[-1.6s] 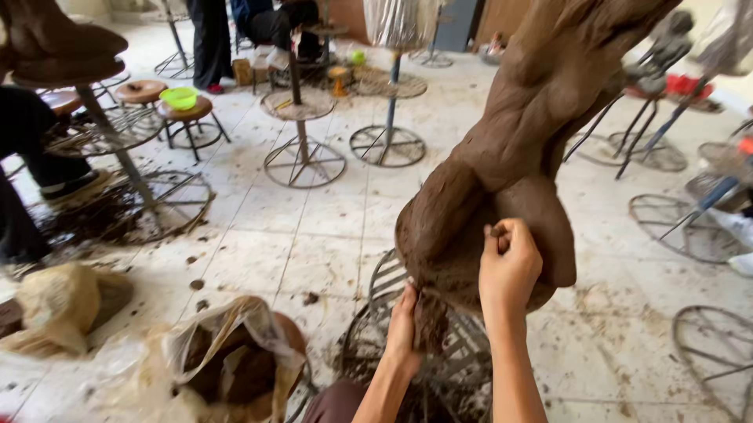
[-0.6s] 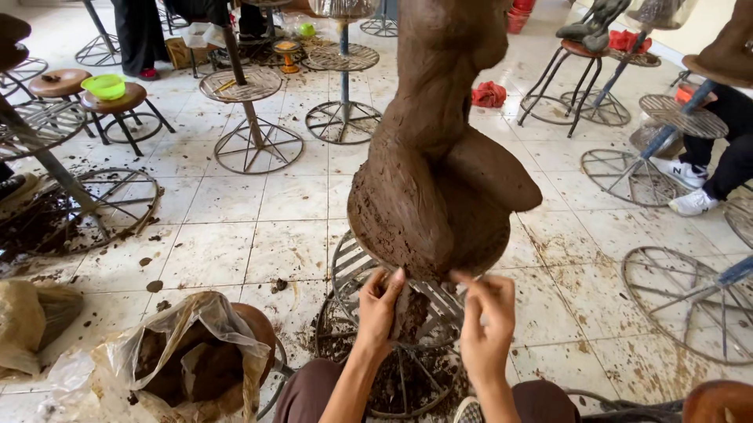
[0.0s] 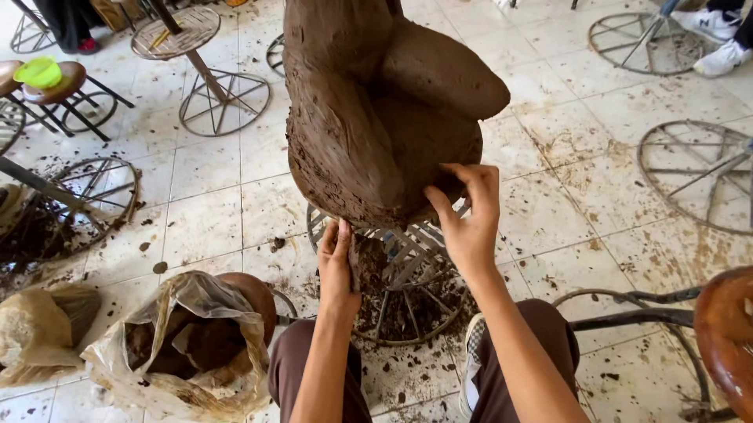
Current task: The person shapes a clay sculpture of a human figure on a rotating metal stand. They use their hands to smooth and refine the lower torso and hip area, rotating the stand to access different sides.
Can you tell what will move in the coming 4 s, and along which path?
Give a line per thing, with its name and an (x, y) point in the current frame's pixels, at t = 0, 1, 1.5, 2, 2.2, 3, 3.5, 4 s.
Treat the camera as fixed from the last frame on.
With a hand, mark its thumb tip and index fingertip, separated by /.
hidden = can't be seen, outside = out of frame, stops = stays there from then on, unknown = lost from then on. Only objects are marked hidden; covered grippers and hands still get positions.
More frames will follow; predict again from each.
clay figure sculpture on round turntable: (365, 82) (365, 82) (365, 82) (349, 74) (343, 77) (341, 81) (345, 90) (349, 92)
large lump of clay: (368, 263) (358, 259) (362, 258) (374, 264) (384, 266) (375, 260) (379, 254) (382, 258)
left hand: (343, 225)/(349, 221) (336, 221)/(342, 224) (340, 222)/(345, 216) (353, 223)/(358, 232) (367, 225)/(371, 234) (370, 223)/(369, 233) (361, 220)/(361, 213) (361, 222)/(363, 220)
right hand: (425, 190)/(442, 169) (387, 202)/(428, 177) (393, 193)/(433, 167) (447, 209)/(418, 176) (453, 219)/(438, 177) (412, 240)/(400, 203) (435, 229)/(420, 206) (456, 201)/(459, 189)

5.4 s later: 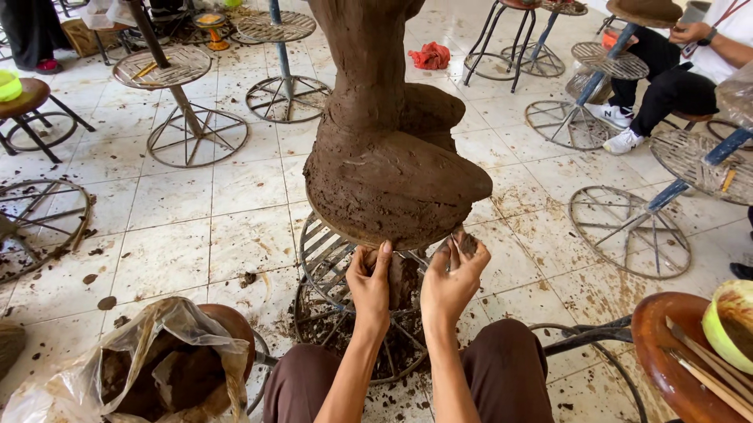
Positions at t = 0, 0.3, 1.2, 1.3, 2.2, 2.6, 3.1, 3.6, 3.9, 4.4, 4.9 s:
large lump of clay: (402, 280) (413, 282) (424, 280) (423, 282) (405, 287) (398, 284) (374, 277) (399, 285) (390, 281) (414, 288) (418, 287)
small piece of clay: (467, 246) (464, 248) (481, 201) (477, 193) hidden hidden hidden hidden hidden hidden hidden
left hand: (387, 247)/(388, 247) (401, 248)/(399, 247) (411, 251)/(407, 247) (411, 250)/(407, 247) (397, 249)/(393, 246) (390, 248)/(386, 244) (360, 241)/(358, 240) (387, 251)/(385, 250) (376, 248)/(371, 242) (406, 250)/(401, 242) (411, 252)/(402, 242)
right hand: (442, 256)/(467, 241) (439, 257)/(460, 241) (475, 208)/(483, 200) (470, 199)/(478, 194) (447, 208)/(486, 193) (424, 207)/(492, 179) (440, 217)/(490, 173) (466, 231)/(472, 210) (457, 228)/(470, 195) (477, 218)/(471, 189) (465, 226)/(467, 193)

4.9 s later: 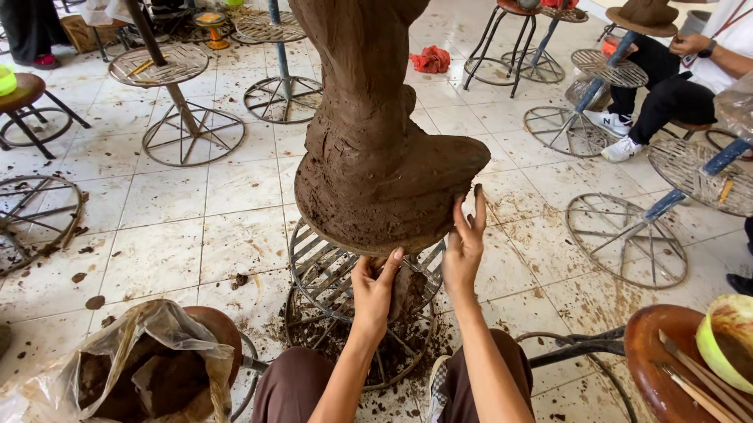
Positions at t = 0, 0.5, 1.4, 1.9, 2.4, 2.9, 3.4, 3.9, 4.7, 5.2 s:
large lump of clay: (406, 293) (388, 294) (355, 280) (331, 277) (356, 285) (384, 291) (373, 296) (358, 287) (350, 285) (348, 283)
small piece of clay: hidden hidden (416, 306) (429, 296) (430, 304) (455, 285) (411, 209) (384, 206) hidden hidden
left hand: (399, 257)/(391, 246) (374, 264)/(377, 288) (322, 250)/(346, 265) (302, 235)/(306, 228) (337, 239)/(345, 244) (375, 245)/(375, 257) (361, 248)/(365, 251) (337, 242)/(348, 243) (334, 237)/(340, 248) (336, 237)/(337, 248)
right hand: (455, 230)/(458, 197) (395, 307)/(402, 270) (402, 314)/(408, 302) (434, 302)/(439, 298) (441, 301)/(434, 294) (458, 285)/(448, 292) (416, 224)/(421, 205) (389, 220)/(428, 190) (423, 206)/(498, 178) (429, 199)/(503, 164)

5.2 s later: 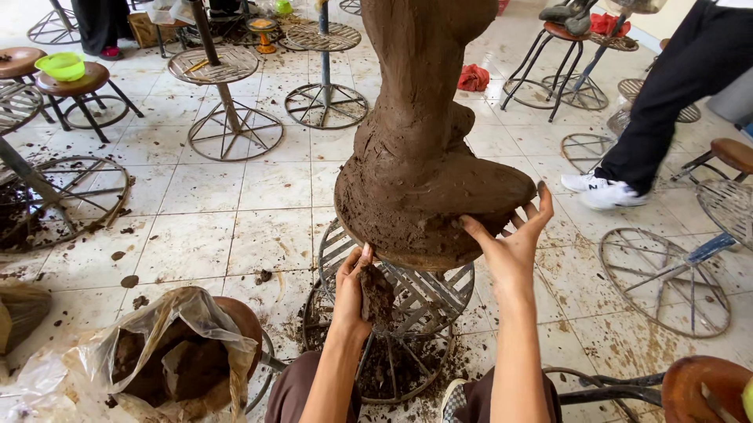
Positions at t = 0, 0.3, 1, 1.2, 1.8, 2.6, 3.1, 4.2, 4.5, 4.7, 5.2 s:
clay figure sculpture on round turntable: (416, 157) (416, 157) (416, 157) (416, 157) (416, 148) (428, 144) (427, 147) (419, 148) (420, 148) stops
large lump of clay: (376, 296) (378, 297) (379, 297) (381, 298) (386, 301) (421, 311) (418, 305) (387, 293) (378, 285) stops
left hand: (368, 249)/(368, 260) (368, 250)/(371, 260) (369, 253)/(375, 261) (373, 251)/(379, 260) (380, 256)/(379, 257) (420, 268)/(416, 263) (413, 265)/(404, 278) (371, 252)/(372, 250) (362, 244)/(369, 249) (360, 244)/(366, 249) (357, 241)/(365, 242)
right hand: (467, 221)/(547, 193) (444, 220)/(531, 191) (461, 226)/(540, 194) (483, 212)/(551, 186) (480, 239)/(485, 219) (469, 244)/(474, 228) (482, 231)/(490, 195) (437, 252)/(447, 224) (483, 249)/(481, 235) (496, 228)/(517, 206) (481, 247)/(478, 244)

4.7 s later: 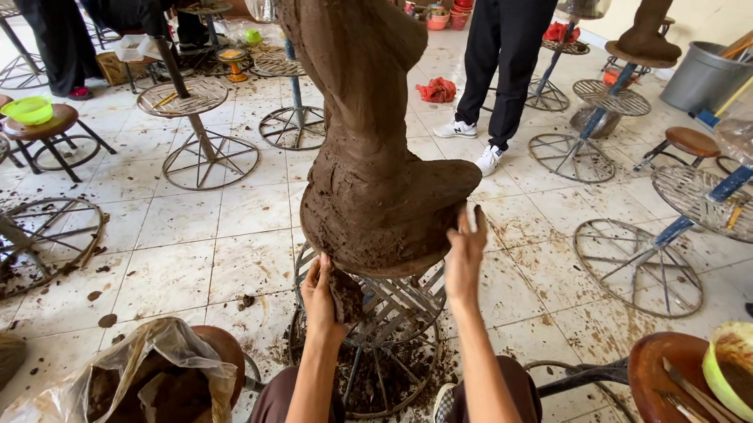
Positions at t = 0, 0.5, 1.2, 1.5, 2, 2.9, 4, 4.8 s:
large lump of clay: (346, 297) (347, 294) (370, 315) (370, 305) (344, 287) (357, 301) (369, 313) (366, 310)
small piece of clay: hidden hidden hidden (396, 334) (434, 308) (419, 230) hidden hidden
left hand: (329, 258)/(337, 262) (325, 256)/(334, 256) (334, 285)/(350, 309) (335, 273)/(352, 292) (323, 255)/(336, 266) (340, 264)/(348, 268) (355, 273)/(344, 265) (350, 268)/(355, 262)
right hand: (453, 231)/(472, 209) (440, 250)/(438, 248) (373, 339)/(375, 319) (377, 336)/(378, 324) (440, 319)/(439, 302) (418, 231)/(443, 229) (466, 236)/(473, 224) (427, 246)/(433, 235)

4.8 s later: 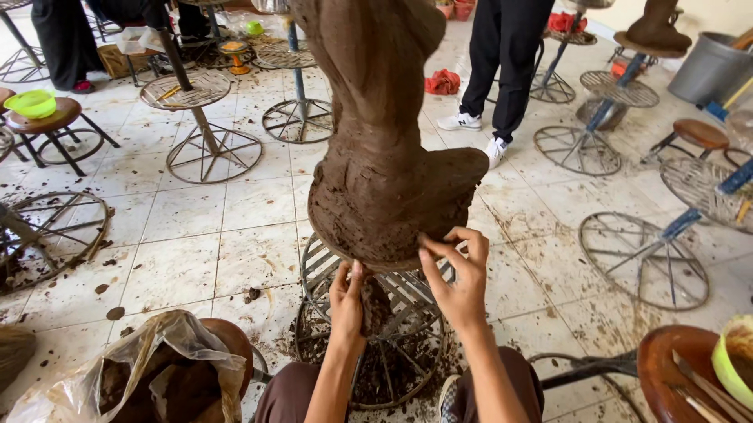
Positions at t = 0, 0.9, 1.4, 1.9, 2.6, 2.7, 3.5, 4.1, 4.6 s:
clay figure sculpture on round turntable: (384, 157) (386, 164) (381, 166) (383, 163) (379, 151) (380, 150) (395, 141) stops
large lump of clay: (374, 305) (354, 294) (356, 296) (363, 298) (369, 307) (378, 309) (392, 311) (381, 311) (402, 309)
small piece of clay: hidden hidden hidden hidden hidden hidden hidden (489, 281) (442, 268)
left hand: (358, 263)/(362, 257) (336, 260)/(342, 261) (336, 263)/(340, 258) (340, 264)/(347, 258) (360, 264)/(367, 261) (370, 268)/(373, 260) (380, 265)/(387, 270) (366, 266)/(372, 272) (391, 263)/(392, 265)
right hand: (435, 241)/(441, 230) (471, 207)/(500, 202) (458, 234)/(472, 210) (411, 243)/(420, 222) (421, 282)/(424, 270) (405, 297)/(406, 280) (391, 311)/(396, 291) (475, 291)/(466, 283) (446, 285)/(450, 264)

